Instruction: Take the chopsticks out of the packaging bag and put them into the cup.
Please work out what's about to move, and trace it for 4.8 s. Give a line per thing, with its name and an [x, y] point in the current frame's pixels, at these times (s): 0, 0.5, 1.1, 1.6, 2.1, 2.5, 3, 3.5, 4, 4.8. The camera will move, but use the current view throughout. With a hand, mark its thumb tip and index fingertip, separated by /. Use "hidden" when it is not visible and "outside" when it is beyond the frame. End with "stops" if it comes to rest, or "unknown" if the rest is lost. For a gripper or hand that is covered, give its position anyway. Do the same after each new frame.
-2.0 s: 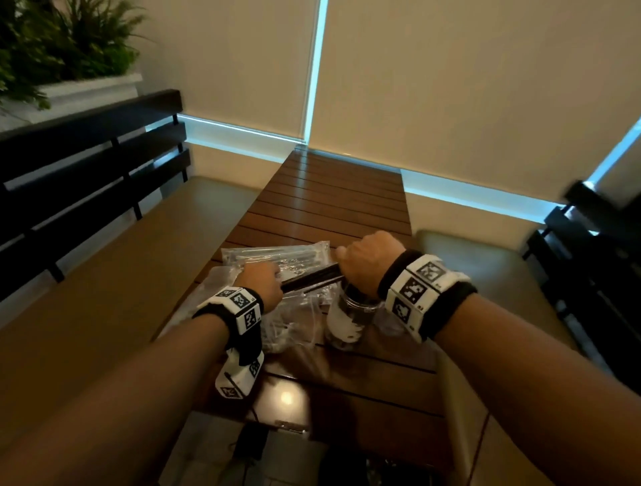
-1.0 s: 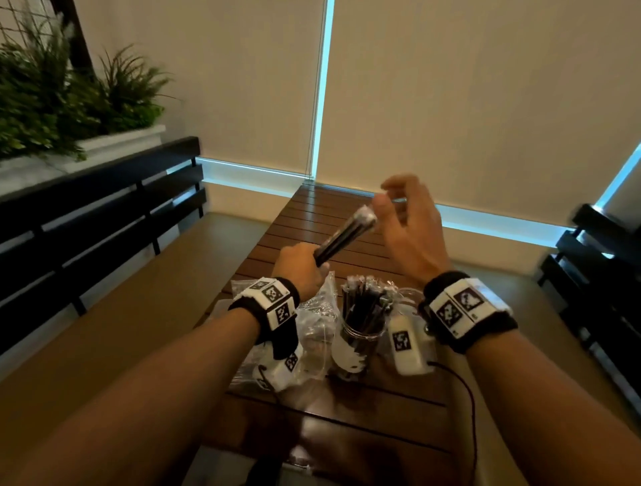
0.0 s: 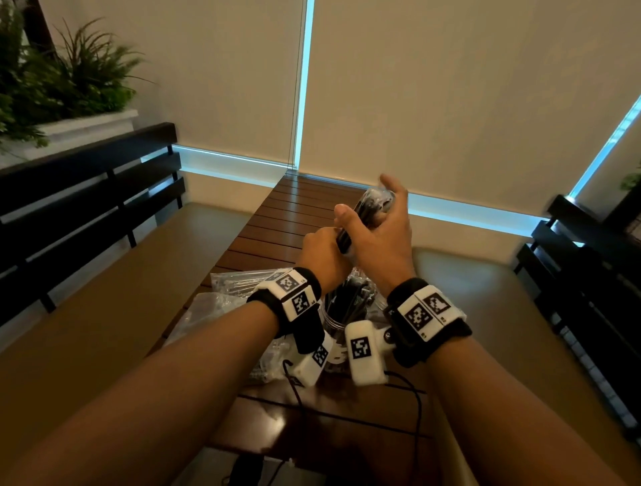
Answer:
bundle of wrapped black chopsticks: [356, 226] [376, 263] [357, 286] hidden hidden hidden hidden hidden hidden hidden
bundle of wrapped black chopsticks: hidden hidden hidden hidden hidden hidden hidden hidden [278, 305] [318, 203]
clear plastic chopstick bag: [215, 319] [215, 319] [215, 319] [215, 319] [215, 319] [215, 319] [246, 338] [221, 349] [247, 332] [242, 330]
left hand: [351, 247]/[351, 255] [334, 332]/[335, 314] [335, 320]/[333, 320] [336, 320]/[334, 321] [331, 320]/[335, 318] [312, 324]/[302, 289] [254, 300]/[257, 306] [245, 309]/[258, 307] [263, 287]/[259, 295] [327, 211]/[336, 232]
right hand: [340, 206]/[370, 178] [394, 208]/[394, 224] [348, 253]/[364, 219] [354, 243]/[379, 202] [320, 273]/[321, 250] [321, 266]/[321, 249] [273, 336]/[267, 334] [252, 351]/[253, 342] [298, 306]/[300, 305] [310, 261]/[316, 254]

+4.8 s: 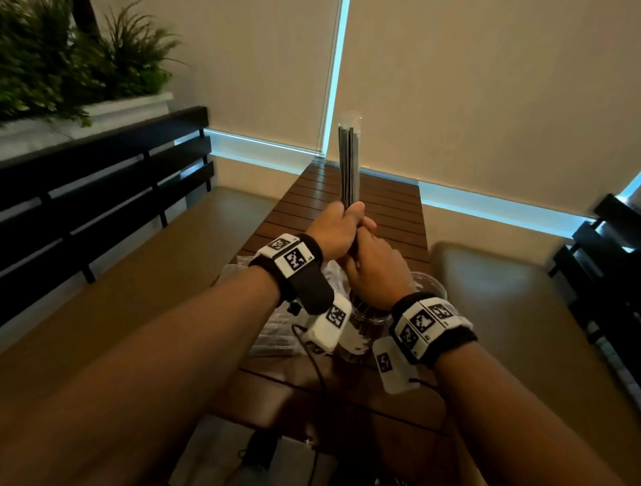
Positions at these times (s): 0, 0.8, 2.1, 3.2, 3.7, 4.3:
bundle of wrapped black chopsticks: [350, 190] [394, 250] hidden hidden hidden hidden
clear plastic chopstick bag: [275, 331] [275, 331] [275, 331] [285, 301] [273, 310] [283, 308]
left hand: [359, 199]/[366, 221] [361, 290]/[358, 279] [346, 309]/[350, 308] [300, 264]/[300, 270] [303, 277]/[304, 279] [305, 264]/[305, 266]
right hand: [338, 249]/[344, 243] [418, 191]/[419, 196] [341, 270]/[348, 264] [304, 306]/[301, 305] [299, 333]/[299, 325] [302, 329]/[303, 328]

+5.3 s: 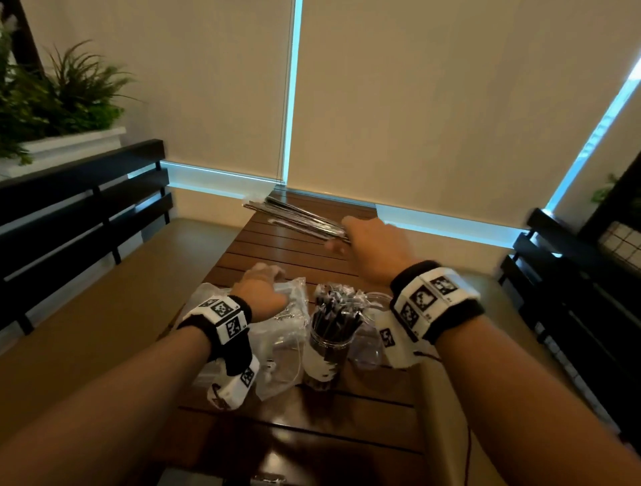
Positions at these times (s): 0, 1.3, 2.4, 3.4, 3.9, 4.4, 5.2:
bundle of wrapped black chopsticks: [309, 222] [339, 257] [330, 302] hidden hidden hidden hidden
clear plastic chopstick bag: [262, 346] [210, 322] [210, 322] [206, 325] [247, 347] [238, 354] [252, 347]
left hand: [286, 299]/[285, 279] [350, 295]/[336, 273] [317, 329]/[322, 321] [298, 347]/[296, 311] [265, 304]/[273, 303] [255, 305]/[264, 305] [258, 303]/[265, 301]
right hand: [325, 240]/[347, 241] [341, 228]/[348, 236] [338, 279]/[337, 279] [323, 283]/[320, 281] [262, 355]/[263, 352] [252, 383]/[253, 375] [316, 305]/[320, 299]

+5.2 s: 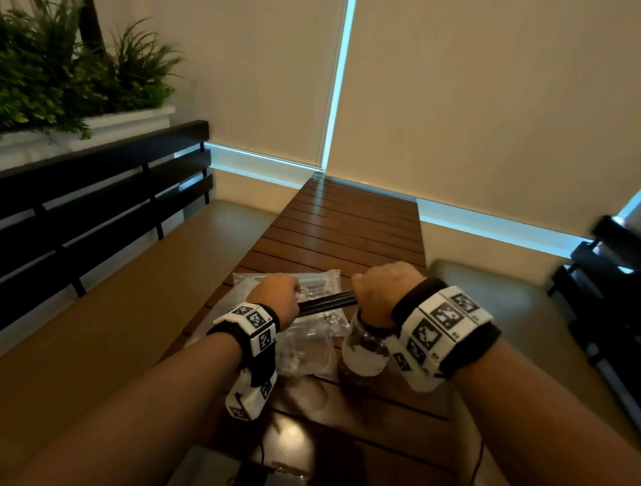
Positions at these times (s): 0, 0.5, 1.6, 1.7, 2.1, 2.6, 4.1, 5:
bundle of wrapped black chopsticks: [327, 303] [330, 229] [360, 281] [371, 282] hidden hidden hidden hidden
clear plastic chopstick bag: [285, 341] [261, 306] [261, 306] [261, 306] [261, 306] [261, 306] [289, 340] [285, 333]
left hand: [293, 294]/[299, 293] [364, 244]/[354, 253] [377, 295]/[379, 295] [379, 302]/[381, 297] [399, 260]/[409, 219] [398, 271]/[392, 242] [299, 289]/[311, 289] [310, 293]/[302, 268]
right hand: [356, 305]/[360, 298] [361, 285]/[360, 276] [356, 311]/[364, 288] [359, 311]/[364, 287] [357, 307]/[366, 284] [346, 306]/[358, 283] [273, 368]/[279, 347] [374, 244]/[396, 253]

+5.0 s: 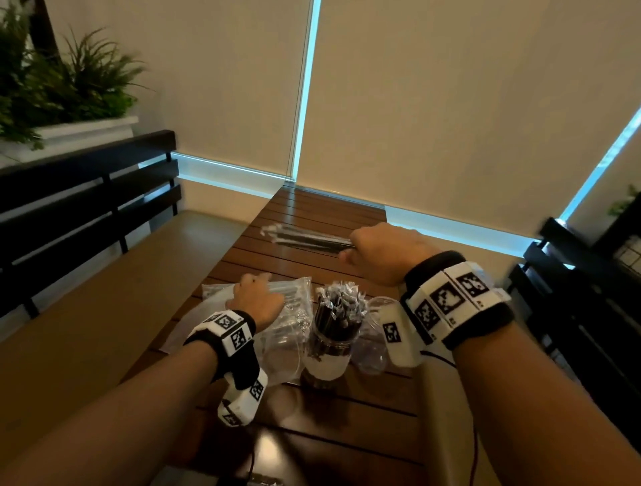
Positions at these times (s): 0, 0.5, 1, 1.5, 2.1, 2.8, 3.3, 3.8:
bundle of wrapped black chopsticks: [319, 240] [286, 242] [313, 246] [327, 278] hidden hidden hidden hidden
clear plastic chopstick bag: [255, 341] [221, 321] stops
left hand: [280, 300]/[273, 276] [295, 221]/[301, 227] [327, 239]/[327, 242] [335, 279]/[336, 275] [353, 299]/[352, 237] [344, 289]/[353, 255] [335, 320]/[339, 276] [334, 322]/[332, 272]
right hand: [337, 250]/[358, 257] [292, 295]/[313, 273] [305, 326]/[329, 278] [314, 318]/[327, 285] [318, 317]/[326, 299] [315, 321]/[333, 284] [312, 348]/[334, 279] [323, 338]/[338, 279]

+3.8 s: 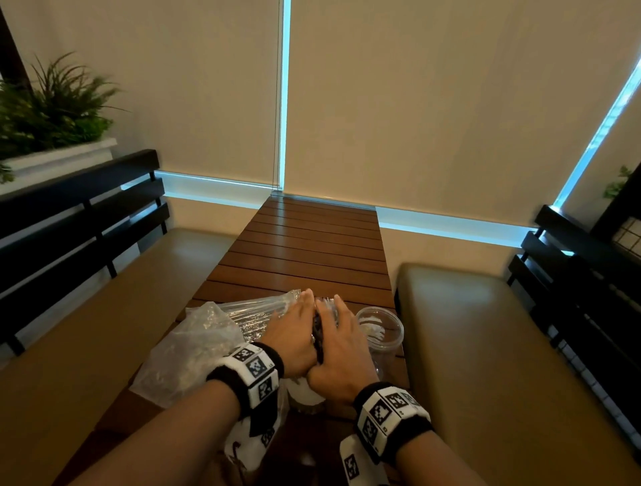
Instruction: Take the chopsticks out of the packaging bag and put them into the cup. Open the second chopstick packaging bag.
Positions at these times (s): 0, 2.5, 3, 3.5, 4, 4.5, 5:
clear plastic chopstick bag: [190, 356] hidden hidden hidden [224, 401] [224, 401] [233, 406]
clear zip bag of silvery chopsticks: [255, 316] [252, 322] [255, 319] [235, 282] [213, 290] [191, 309] [219, 332]
left hand: [318, 342]/[313, 288] [245, 332]/[234, 303] [246, 330]/[237, 309] [224, 286]/[223, 264] [192, 302]/[190, 279] [170, 309]/[168, 301] [187, 335]/[191, 327]

